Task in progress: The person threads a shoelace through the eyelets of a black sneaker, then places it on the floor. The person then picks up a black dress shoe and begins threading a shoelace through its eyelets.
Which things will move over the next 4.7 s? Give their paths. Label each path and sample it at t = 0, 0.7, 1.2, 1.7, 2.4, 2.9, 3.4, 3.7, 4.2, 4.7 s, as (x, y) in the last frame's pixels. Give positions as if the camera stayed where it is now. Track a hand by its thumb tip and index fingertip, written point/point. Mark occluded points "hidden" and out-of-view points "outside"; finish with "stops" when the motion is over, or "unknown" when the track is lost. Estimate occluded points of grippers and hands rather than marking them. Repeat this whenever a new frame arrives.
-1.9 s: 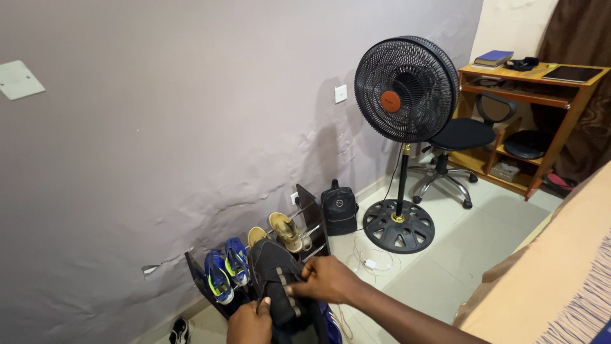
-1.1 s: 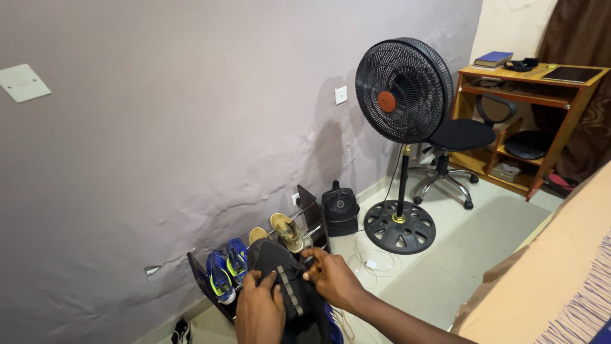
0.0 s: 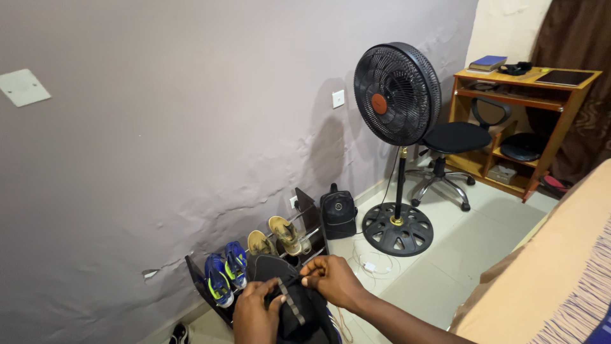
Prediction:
black sneaker: (291, 302) (292, 298) (290, 298) (288, 295) (279, 299) (275, 284) (292, 278) (298, 277) (296, 280) (290, 286)
black shoelace: (293, 281) (294, 283) (295, 283) (294, 283) (286, 288) (280, 265) (295, 256) (300, 257) (300, 260) (294, 264)
left hand: (283, 298)/(275, 278) (250, 298)/(249, 290) (279, 302)/(268, 288) (249, 290)/(240, 290) (264, 303)/(261, 294) (260, 276)/(255, 273) (276, 257)/(274, 251) (263, 257)/(261, 255) (256, 269)/(247, 258) (276, 275)/(275, 266)
right hand: (304, 283)/(304, 276) (308, 282)/(308, 277) (308, 284)/(308, 279) (305, 283)/(306, 279) (297, 287)/(298, 282) (290, 267)/(291, 260) (306, 257)/(306, 252) (312, 257)/(313, 252) (312, 262)/(312, 257) (303, 265)/(303, 260)

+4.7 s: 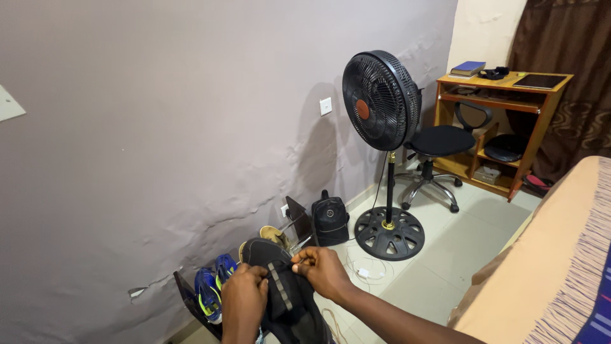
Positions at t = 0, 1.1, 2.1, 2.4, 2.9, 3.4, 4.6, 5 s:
black sneaker: (282, 290) (292, 285) (289, 288) (291, 291) (292, 291) (295, 297) (286, 299) (276, 293)
black shoelace: (284, 268) (293, 262) (280, 270) hidden hidden hidden hidden (264, 289)
left hand: (267, 280)/(265, 272) (192, 296)/(183, 303) (270, 279)/(266, 290) (272, 278)/(272, 287) (272, 279)/(272, 288) (277, 286)/(275, 296) (273, 298)/(270, 304) (254, 290)/(250, 297)
right hand: (294, 269)/(293, 264) (305, 264)/(305, 260) (290, 274)/(290, 263) (278, 276)/(280, 268) (288, 278)/(292, 272) (282, 289)/(292, 274) (278, 297)/(284, 293) (285, 287)/(293, 290)

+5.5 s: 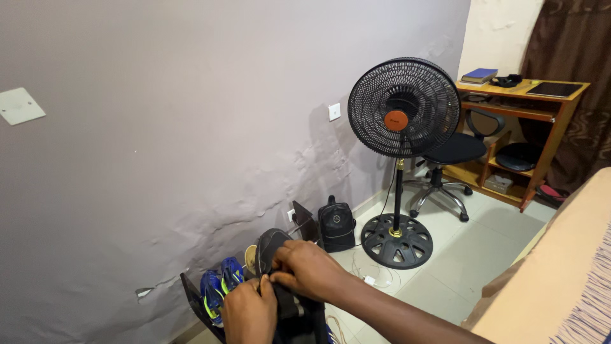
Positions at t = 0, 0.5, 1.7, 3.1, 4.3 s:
black sneaker: (291, 296) (297, 302) (284, 311) (286, 311) (286, 317)
left hand: (266, 276)/(264, 286) (277, 286)/(276, 294) (266, 303)/(265, 314) (269, 301)/(268, 298) (268, 315)/(266, 309)
right hand: (273, 281)/(280, 266) (283, 284)/(290, 281) (287, 301)/(294, 298) (273, 294)/(281, 291) (276, 301)/(282, 299)

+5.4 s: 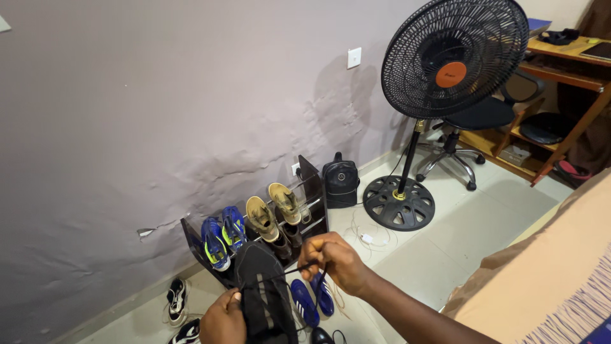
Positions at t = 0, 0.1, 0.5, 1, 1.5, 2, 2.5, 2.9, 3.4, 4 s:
black sneaker: (264, 298) (264, 298) (267, 295) (270, 299) (261, 299) (283, 306) (283, 296) (293, 301) (279, 293) (273, 292)
black shoelace: (296, 270) (298, 268) (259, 279) (256, 286) (251, 244) (262, 266) (270, 280) (278, 278) (292, 275) (298, 265)
left hand: (236, 295)/(235, 290) (235, 295)/(233, 290) (241, 291)/(239, 285) (244, 289)/(242, 284) (232, 296)/(231, 291) (259, 292)/(257, 287) (257, 292)/(255, 287) (265, 291)/(264, 286) (254, 290)/(250, 286) (242, 292)/(243, 287)
right hand: (323, 254)/(324, 261) (326, 253)/(325, 259) (273, 279)/(269, 267) (259, 286)/(263, 283) (261, 245)/(265, 242) (215, 250)/(203, 248) (296, 291)/(320, 299) (264, 259)/(255, 258) (296, 278)/(302, 275) (312, 255)/(313, 268)

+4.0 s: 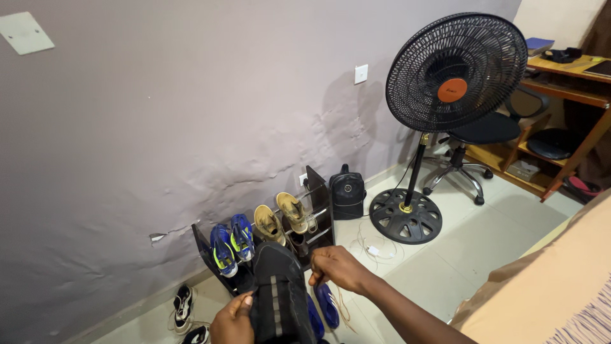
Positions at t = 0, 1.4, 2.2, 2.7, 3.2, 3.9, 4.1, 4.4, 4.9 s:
black sneaker: (279, 298) (272, 295) (262, 291) (259, 290) (267, 293) (255, 291) (262, 291) (276, 291) (258, 294)
black shoelace: (304, 270) (288, 279) (327, 284) (293, 272) (285, 282) (351, 286) (330, 297) (333, 314) (342, 283)
left hand: (248, 298)/(249, 293) (243, 298)/(242, 291) (231, 293)/(228, 292) (226, 292)/(223, 290) (236, 291)/(233, 290) (221, 294)/(219, 293) (230, 291)/(227, 291) (245, 288)/(243, 288) (226, 294)/(222, 294)
right hand: (317, 261)/(318, 273) (289, 275)/(301, 291) (325, 250)/(331, 261) (303, 264)/(303, 259) (288, 282)/(298, 287) (333, 247)/(327, 255) (317, 265)/(315, 267) (289, 278)/(307, 287) (328, 243)/(329, 256)

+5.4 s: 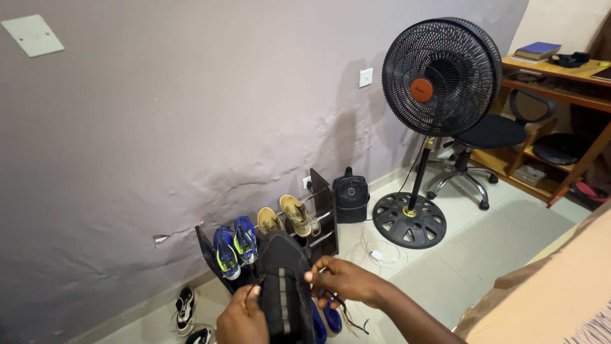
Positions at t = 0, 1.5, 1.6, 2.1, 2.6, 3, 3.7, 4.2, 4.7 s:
black sneaker: (284, 289) (251, 290) (245, 296) (287, 292) (302, 301) (294, 337) outside hidden hidden
black shoelace: (347, 312) (389, 269) (395, 272) (370, 289) (343, 290) (354, 333) outside outside hidden
left hand: (254, 288)/(251, 287) (221, 295)/(219, 296) (216, 302)/(213, 302) (258, 294)/(253, 296) (273, 302)/(261, 301) (270, 343)/outside outside unknown
right hand: (310, 275)/(316, 281) (396, 214)/(392, 225) (388, 211)/(388, 222) (352, 228)/(339, 234) (327, 310)/(324, 282) (310, 306)/(292, 298) outside outside unknown

